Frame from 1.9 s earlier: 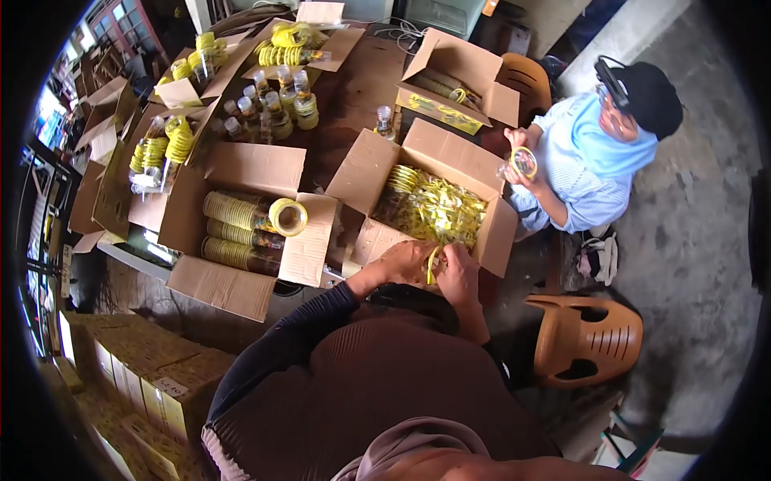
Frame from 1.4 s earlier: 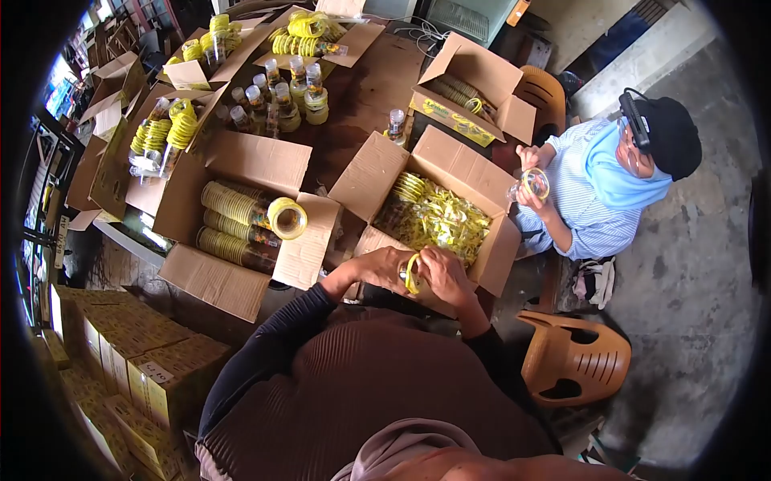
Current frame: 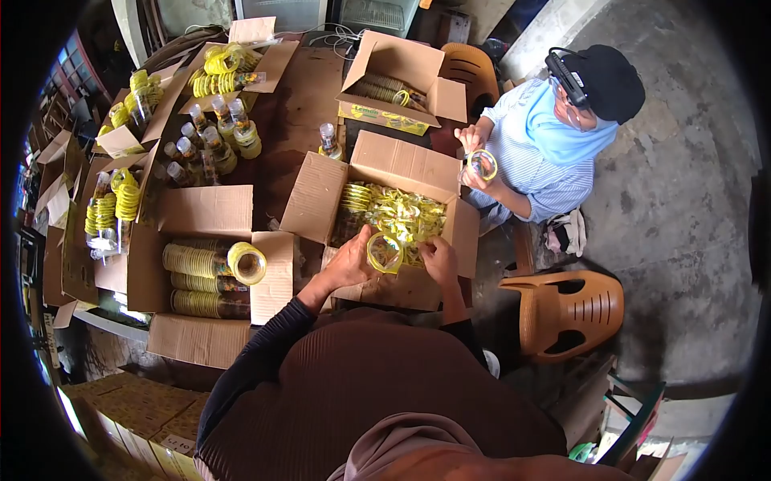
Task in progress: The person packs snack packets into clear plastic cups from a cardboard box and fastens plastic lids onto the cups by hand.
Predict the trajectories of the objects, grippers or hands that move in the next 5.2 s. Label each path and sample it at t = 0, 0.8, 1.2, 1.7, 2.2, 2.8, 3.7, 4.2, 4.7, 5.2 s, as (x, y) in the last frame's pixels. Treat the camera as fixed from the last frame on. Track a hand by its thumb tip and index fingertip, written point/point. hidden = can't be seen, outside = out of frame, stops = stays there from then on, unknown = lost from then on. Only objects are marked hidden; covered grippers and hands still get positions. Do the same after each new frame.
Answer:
clear plastic cup with yellow rim: (383, 253) (379, 261) (376, 251) (381, 246) (385, 253) (382, 243) (378, 241) (384, 235) (382, 228) (380, 246)
left hand: (382, 267)/(376, 222) (374, 277)/(376, 252) (381, 266)/(367, 240) (383, 257)/(369, 238) (386, 263)/(374, 241) (387, 256)/(375, 221) (379, 256)/(370, 220) (381, 236)/(373, 227) (381, 239)/(368, 224) (391, 260)/(376, 235)
right hand: (422, 241)/(429, 242) (384, 252)/(390, 244) (375, 237)/(380, 235) (379, 227)/(378, 227) (402, 215)/(399, 219) (427, 233)/(423, 222) (379, 230)/(385, 220) (390, 211)/(392, 222) (397, 202)/(389, 206) (391, 213)/(385, 219)

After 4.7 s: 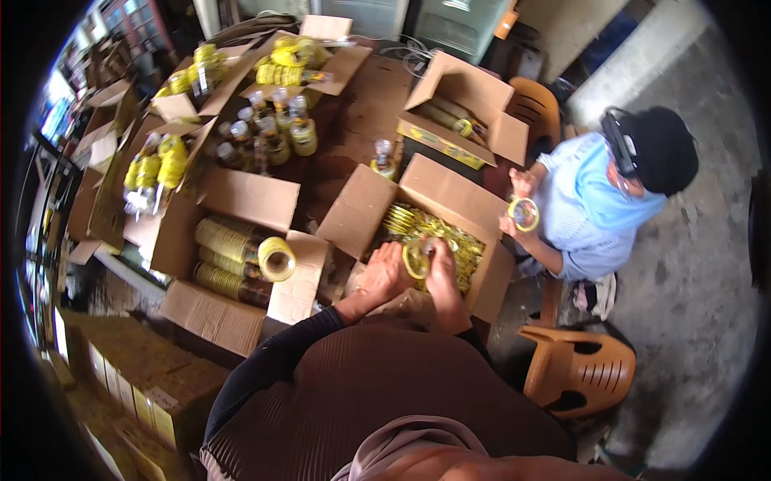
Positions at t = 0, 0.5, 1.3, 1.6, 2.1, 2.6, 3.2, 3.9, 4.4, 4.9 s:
clear plastic cup with yellow rim: (416, 259) (410, 275) (427, 279) (440, 287) (459, 289) (468, 309) (454, 306) (414, 272) (411, 275) (388, 263)
left hand: (412, 269)/(403, 251) (417, 292)/(409, 264) (438, 295)/(409, 278) (452, 300)/(424, 274) (463, 297)/(448, 273) (472, 320)/(459, 299) (460, 316)/(451, 296) (419, 290)/(416, 258) (417, 288)/(412, 254) (404, 279)/(395, 249)
right hand: (437, 235)/(428, 237) (428, 245)/(421, 251) (429, 245)/(435, 244) (448, 263)/(444, 248) (480, 277)/(479, 270) (471, 298)/(476, 291) (464, 292)/(470, 292) (456, 272)/(461, 276) (475, 287)/(476, 282) (469, 338)/(474, 334)

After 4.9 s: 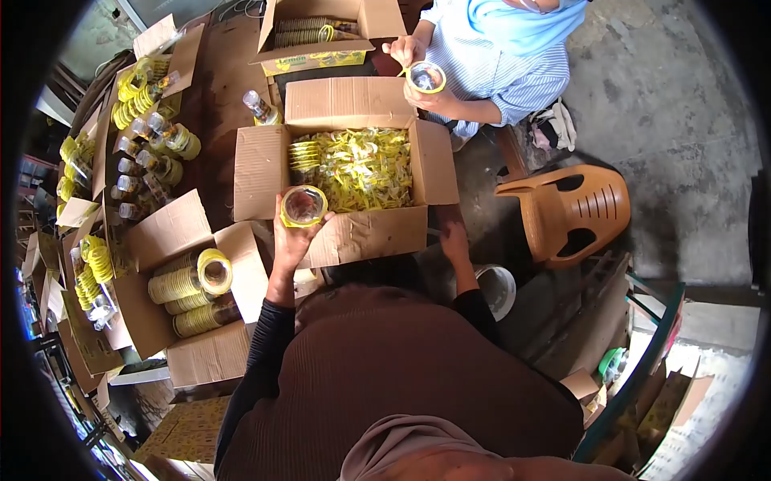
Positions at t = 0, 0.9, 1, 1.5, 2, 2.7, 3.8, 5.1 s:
clear plastic cup with yellow rim: (304, 207) (307, 216) (311, 215) (298, 212) (332, 208) (368, 205) (388, 194) (404, 216)
small metal cutter blade: hidden hidden hidden hidden hidden (392, 208) (402, 192) hidden
left hand: (329, 213)/(303, 189) (321, 231)/(297, 193) (324, 232)/(296, 189) (317, 220)/(278, 189) (348, 219)/(315, 182) (393, 217)/(351, 180) (402, 201)/(392, 187) (422, 227)/(398, 195)
right hand: (443, 228)/(446, 222) (436, 226)/(438, 212) (438, 225)/(439, 211) (452, 212)/(457, 203) (351, 229)/(349, 213) (401, 208)/(398, 201) (410, 182)/(411, 176) (429, 231)/(432, 223)

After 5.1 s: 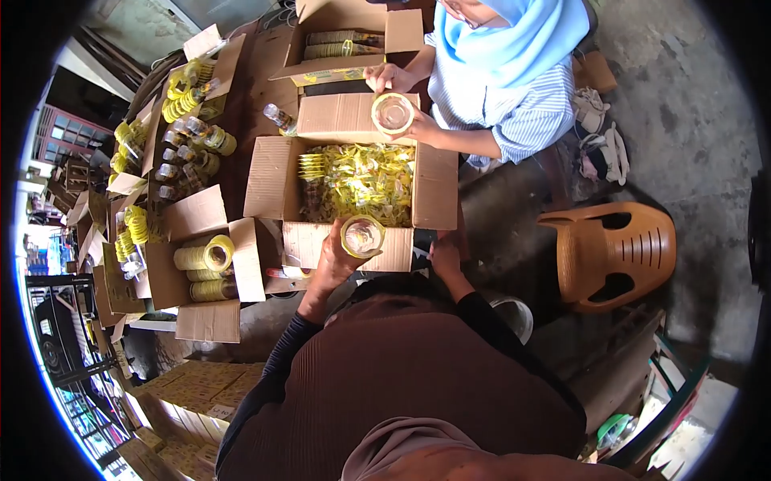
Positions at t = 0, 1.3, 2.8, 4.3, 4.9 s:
clear plastic cup with yellow rim: (361, 237) (365, 235) (308, 224) (347, 228) (361, 236)
small metal cutter blade: hidden hidden hidden (362, 207) (382, 214)
left hand: (380, 250)/(359, 216) (382, 234)/(373, 230) (322, 232)/(317, 228) (360, 235)/(355, 236) (372, 245)/(346, 223)
right hand: (429, 253)/(434, 245) (410, 235)/(407, 230) (343, 221)/(342, 217) (375, 226)/(377, 219) (396, 219)/(398, 213)

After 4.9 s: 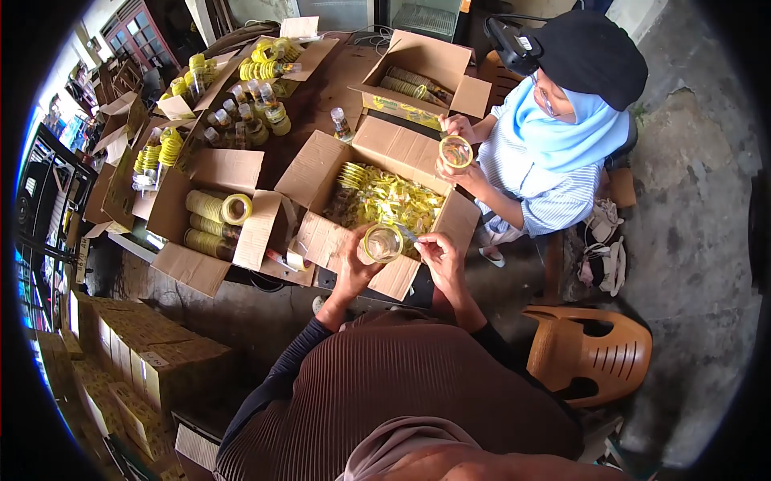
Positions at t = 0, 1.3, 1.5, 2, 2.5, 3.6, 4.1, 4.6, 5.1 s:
clear plastic cup with yellow rim: (382, 244) (352, 246) (361, 250) (388, 264) (378, 247) (379, 230) (397, 227) (405, 230) (398, 233)
small metal cutter blade: (407, 233) (374, 242) (382, 245) (409, 254) (418, 234) (403, 236) (422, 239) (432, 225) (415, 226)
left hand: (388, 256)/(373, 228) (360, 255)/(358, 221) (367, 261)/(365, 229) (392, 275)/(386, 247) (382, 264)/(377, 230) (390, 246)/(382, 215) (408, 242)/(404, 235) (411, 243)/(411, 233) (402, 248)/(402, 241)
right hand: (418, 242)/(421, 238) (398, 248)/(393, 240) (405, 252)/(401, 245) (423, 254)/(419, 246) (428, 246)/(429, 239) (407, 246)/(411, 236) (429, 246)/(429, 239) (436, 235)/(440, 228) (426, 234)/(429, 229)

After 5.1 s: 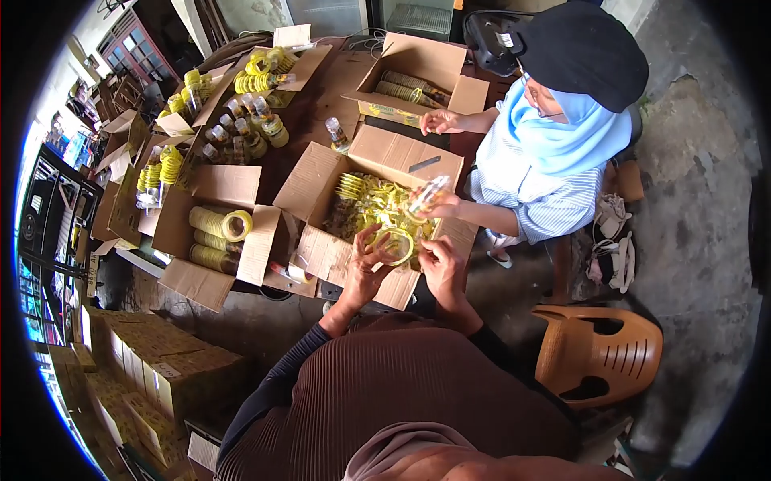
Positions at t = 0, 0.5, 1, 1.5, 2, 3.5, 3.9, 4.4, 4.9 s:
clear plastic cup with yellow rim: (392, 248) (371, 248) (379, 251) (387, 259) (381, 271) (343, 276) (228, 236) (219, 227) (206, 201)
small metal cutter blade: (409, 240) (391, 242) (407, 248) (412, 258) (430, 281) hidden hidden hidden hidden
stack of yellow-rimmed plastic cups: (236, 226) (236, 226) (236, 226) (236, 226) (236, 226) (236, 226) (236, 226) (236, 226) (221, 209)
left hand: (396, 262)/(396, 256) (371, 259)/(365, 251) (375, 271)/(371, 233) (386, 278)/(382, 239) (361, 258)/(371, 237) (336, 284)/(337, 255) (244, 242)/(220, 226) (229, 232)/(213, 208) (220, 213)/(202, 187)
right hand: (421, 247)/(423, 242) (415, 253)/(409, 244) (422, 251)/(421, 247) (424, 266)/(421, 259) (441, 286)/(440, 278) (361, 261)/(363, 265) (337, 260)/(342, 261) (312, 269)/(318, 269) (311, 275)/(317, 276)

